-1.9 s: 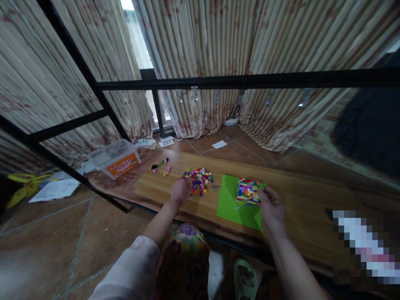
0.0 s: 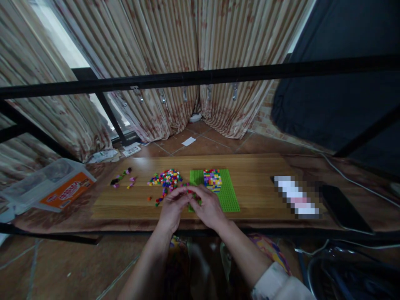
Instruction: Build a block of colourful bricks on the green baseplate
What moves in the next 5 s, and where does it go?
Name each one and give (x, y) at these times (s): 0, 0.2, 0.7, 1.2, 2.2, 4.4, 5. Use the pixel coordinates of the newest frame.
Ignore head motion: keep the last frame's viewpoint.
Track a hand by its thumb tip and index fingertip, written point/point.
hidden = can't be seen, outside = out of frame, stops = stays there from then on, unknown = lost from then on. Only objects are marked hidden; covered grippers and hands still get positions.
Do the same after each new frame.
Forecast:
small red brick: (189, 193) (191, 194) (190, 195) (193, 196) (192, 201) (184, 199) hidden
left hand: (192, 196)/(189, 189) (189, 195)/(188, 190) (190, 196)/(188, 192) (188, 195)/(185, 193) (172, 180)/(172, 178) unknown
right hand: (191, 199)/(184, 190) (192, 197)/(184, 191) (190, 197)/(188, 196) (192, 195)/(192, 193) (191, 201)/(192, 200) (186, 200)/(181, 198) (191, 186)/(188, 182)

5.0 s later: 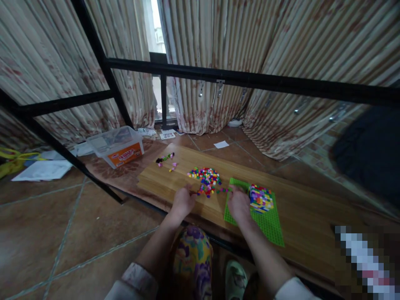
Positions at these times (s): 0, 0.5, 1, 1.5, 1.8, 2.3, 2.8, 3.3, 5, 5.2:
left hand: (194, 195)/(193, 187) (209, 187)/(209, 182) (266, 210)/(265, 211) (249, 203)/(251, 198) (248, 204)/(253, 197) (249, 202)/(255, 197) (250, 202)/(256, 197) (250, 204)/(256, 197) (248, 209)/(253, 196) (245, 209)/(250, 196)
right hand: (232, 192)/(228, 187) (228, 195)/(223, 196) (266, 212)/(259, 209) (267, 203)/(262, 200) (271, 200)/(267, 197) (269, 200)/(267, 198) (260, 197)/(256, 195) (266, 197)/(272, 191) unknown

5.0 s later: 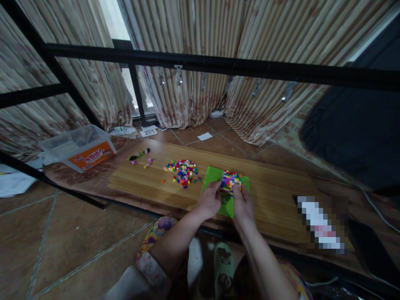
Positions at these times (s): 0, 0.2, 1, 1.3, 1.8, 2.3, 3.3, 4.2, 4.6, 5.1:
left hand: (220, 194)/(225, 182) (218, 195)/(222, 182) (196, 181)/(198, 180) (218, 184)/(221, 182) (225, 186)/(228, 183) (220, 187)/(224, 183) (220, 190)/(228, 183) stops

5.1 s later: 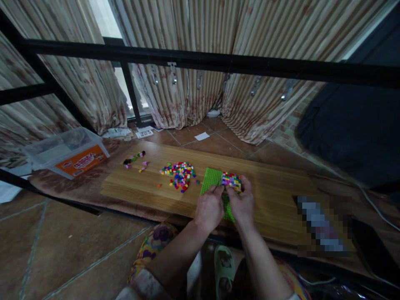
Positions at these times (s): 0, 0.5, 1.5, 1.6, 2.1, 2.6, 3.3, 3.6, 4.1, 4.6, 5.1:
left hand: (220, 197)/(226, 188) (217, 194)/(221, 183) (216, 203)/(224, 185) (216, 203)/(224, 184) (186, 182)/(187, 174) (181, 189)/(184, 186) (185, 181)/(185, 181) (190, 182)/(189, 183) (180, 186)/(184, 184) (183, 186)/(186, 183) (184, 187)/(188, 185)
right hand: (229, 185)/(240, 176) (241, 184)/(247, 177) (243, 181)/(233, 176) (241, 181)/(233, 177) (288, 191)/(265, 185) (267, 185)/(255, 184) (264, 183)/(254, 183) (260, 185)/(253, 184) (253, 183)/(249, 184) stops

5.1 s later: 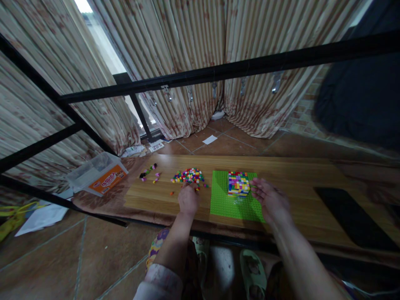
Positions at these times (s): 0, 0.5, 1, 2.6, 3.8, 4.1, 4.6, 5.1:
left hand: (195, 192)/(198, 189) (193, 191)/(197, 190) (193, 192)/(198, 188) (229, 184)/(229, 183) (235, 183)/(230, 181) (232, 182)/(230, 183) (233, 185)/(230, 188) (198, 192)/(200, 189)
right hand: (259, 179)/(256, 181) (258, 179)/(255, 180) (259, 178)/(256, 180) (254, 179)/(252, 181) (249, 182)/(247, 182) (249, 183)/(247, 183) (248, 185)/(249, 184) (249, 186)/(250, 185)

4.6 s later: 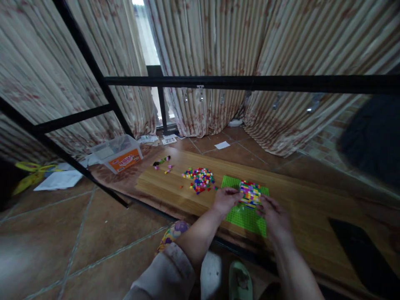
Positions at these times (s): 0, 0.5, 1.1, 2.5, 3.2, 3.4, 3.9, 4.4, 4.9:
small dark red brick: hidden hidden (230, 192) (241, 192) hidden hidden hidden hidden hidden
left hand: (243, 193)/(240, 195) (206, 192)/(208, 189) (230, 194)/(234, 194) (239, 196)/(241, 187) (237, 196)/(238, 178) (237, 196)/(238, 178) (236, 197)/(237, 179) (239, 197)/(241, 185) (237, 190)/(240, 184)
right hand: (260, 197)/(260, 196) (261, 198)/(260, 197) (261, 196)/(260, 195) (257, 193)/(266, 191) (244, 192)/(257, 186) (244, 192)/(255, 186) (243, 191)/(256, 185) (253, 190)/(256, 185) (258, 188)/(259, 185)

